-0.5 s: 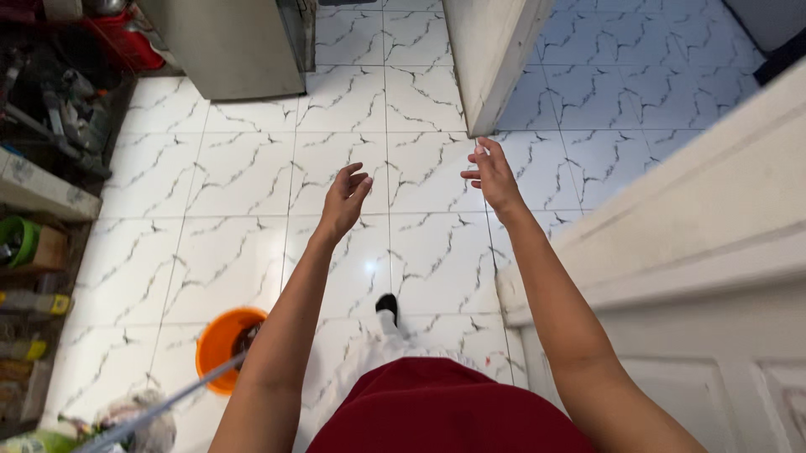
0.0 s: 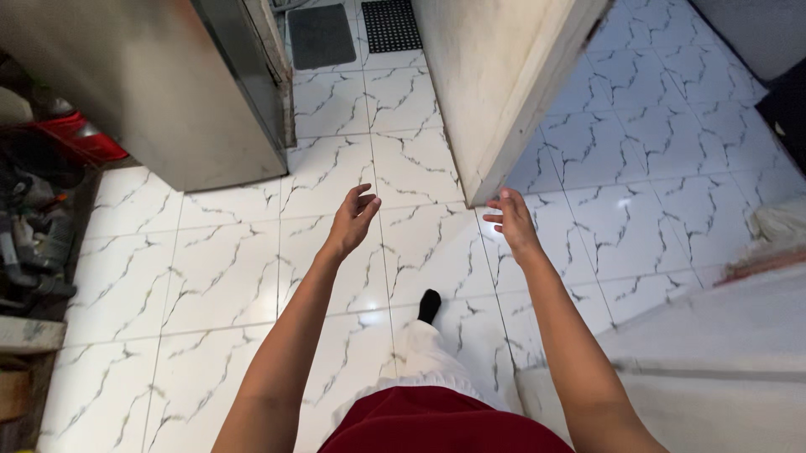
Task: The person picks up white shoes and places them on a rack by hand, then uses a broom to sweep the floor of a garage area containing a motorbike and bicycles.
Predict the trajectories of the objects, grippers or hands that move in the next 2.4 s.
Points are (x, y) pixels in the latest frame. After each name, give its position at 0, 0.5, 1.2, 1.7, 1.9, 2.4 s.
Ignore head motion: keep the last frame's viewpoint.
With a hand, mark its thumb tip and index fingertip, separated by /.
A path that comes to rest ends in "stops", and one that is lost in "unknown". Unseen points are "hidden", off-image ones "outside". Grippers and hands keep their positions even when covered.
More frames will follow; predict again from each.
left hand: (376, 201)/(367, 186) (358, 60)/(350, 58) outside outside outside outside
right hand: (506, 193)/(501, 190) (461, 33)/(457, 41) outside outside outside outside

